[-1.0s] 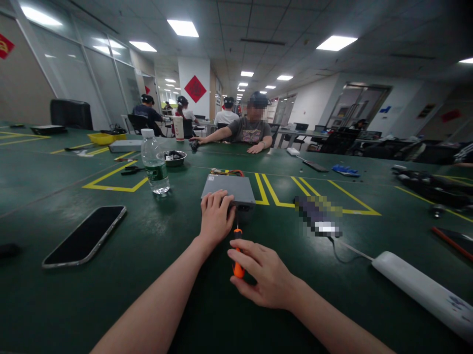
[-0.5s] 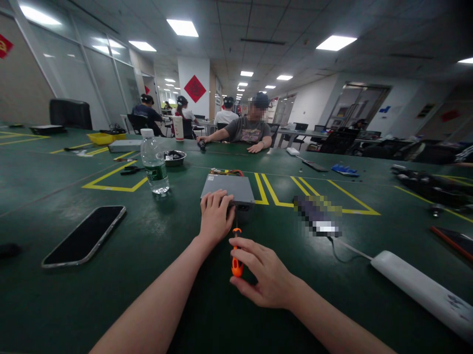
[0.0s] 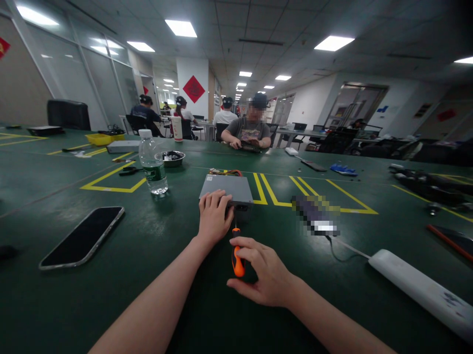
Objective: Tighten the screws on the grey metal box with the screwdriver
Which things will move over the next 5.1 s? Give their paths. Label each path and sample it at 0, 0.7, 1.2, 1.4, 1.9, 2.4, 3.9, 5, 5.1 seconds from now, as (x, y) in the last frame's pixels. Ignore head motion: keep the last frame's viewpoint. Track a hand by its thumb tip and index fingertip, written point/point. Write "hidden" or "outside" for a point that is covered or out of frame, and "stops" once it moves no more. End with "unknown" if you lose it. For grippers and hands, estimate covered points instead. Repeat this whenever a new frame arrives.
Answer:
orange and black screwdriver: (237, 250) (239, 247) (238, 249) (243, 248) (239, 249) (241, 248) (245, 247) (259, 250) (259, 250)
right hand: (233, 281)/(234, 256) (236, 272)/(231, 254) (232, 276)/(232, 253) (234, 275)/(241, 254) (231, 280)/(235, 252) (233, 283)/(239, 251) (240, 270)/(243, 252) (256, 266)/(257, 254) (256, 267)/(256, 254)

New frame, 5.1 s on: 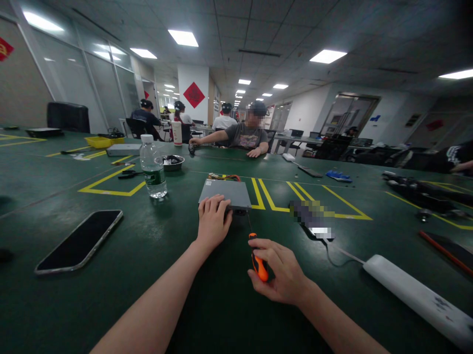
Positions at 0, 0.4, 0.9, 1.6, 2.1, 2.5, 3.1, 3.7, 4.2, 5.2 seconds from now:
right hand: (254, 272)/(254, 258) (254, 272)/(253, 259) (257, 267)/(255, 256) (259, 266)/(252, 257) (255, 270)/(261, 250) (252, 271)/(257, 254) (248, 275)/(255, 255) (249, 280)/(253, 255) (248, 282)/(252, 257) (246, 277)/(247, 260)

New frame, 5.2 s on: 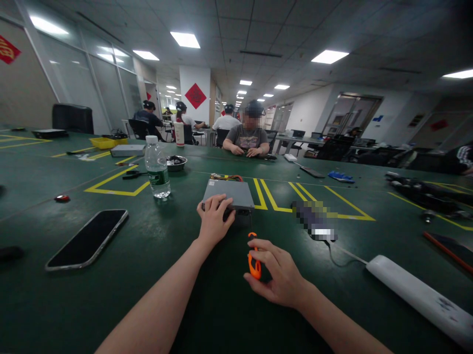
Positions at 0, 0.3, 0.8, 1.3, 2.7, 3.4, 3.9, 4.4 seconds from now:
orange and black screwdriver: (254, 254) (246, 254) (245, 252) (241, 254) (239, 252) (242, 250) (250, 243) (245, 242)
right hand: (250, 275)/(251, 258) (245, 278)/(242, 258) (245, 277)/(241, 257) (239, 281)/(236, 262) (235, 280)/(235, 261) (240, 278)/(237, 255) (252, 260)/(240, 250) (236, 252)/(245, 242)

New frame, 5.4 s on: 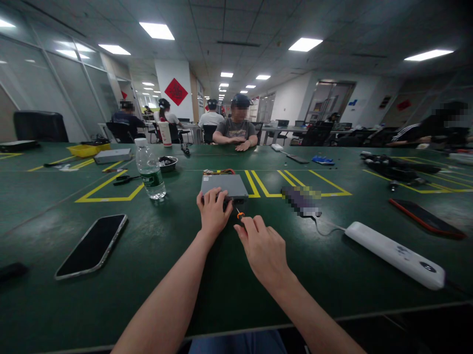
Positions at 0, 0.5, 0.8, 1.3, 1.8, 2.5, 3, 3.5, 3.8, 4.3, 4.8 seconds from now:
orange and black screwdriver: (243, 223) (248, 226) (239, 234) (244, 228) (249, 227) (245, 231) (246, 228) (262, 225) stops
right hand: (238, 227)/(243, 224) (251, 229)/(247, 226) (240, 242)/(235, 233) (247, 237)/(240, 226) (246, 233)/(243, 226) (245, 234)/(244, 230) (245, 235)/(246, 228) (263, 228)/(263, 229) (262, 228)/(262, 228) (255, 231)/(256, 225) (260, 232)/(260, 227)

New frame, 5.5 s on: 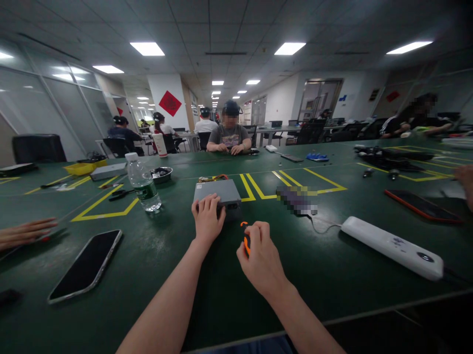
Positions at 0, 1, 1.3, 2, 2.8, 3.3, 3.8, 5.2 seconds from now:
orange and black screwdriver: (246, 236) (252, 228) (249, 229) (252, 229) (248, 231) (246, 231) (241, 233) (227, 234)
right hand: (245, 239)/(246, 234) (248, 233)/(251, 231) (250, 235)/(247, 229) (250, 233)/(250, 230) (249, 236)/(248, 231) (246, 234)/(247, 233) (242, 235)/(241, 233) (231, 249)/(219, 245)

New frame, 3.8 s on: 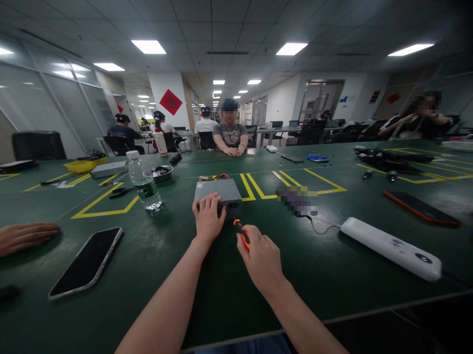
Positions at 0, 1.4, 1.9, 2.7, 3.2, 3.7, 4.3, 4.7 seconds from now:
orange and black screwdriver: (242, 232) (228, 233) (239, 228) (230, 238) (232, 236) stops
right hand: (242, 234)/(241, 232) (232, 248)/(220, 244) (237, 246)/(232, 237) (229, 260)/(225, 247) (233, 256)/(225, 245) (233, 254)/(225, 243) (232, 256)/(232, 242) (233, 256)/(226, 243)

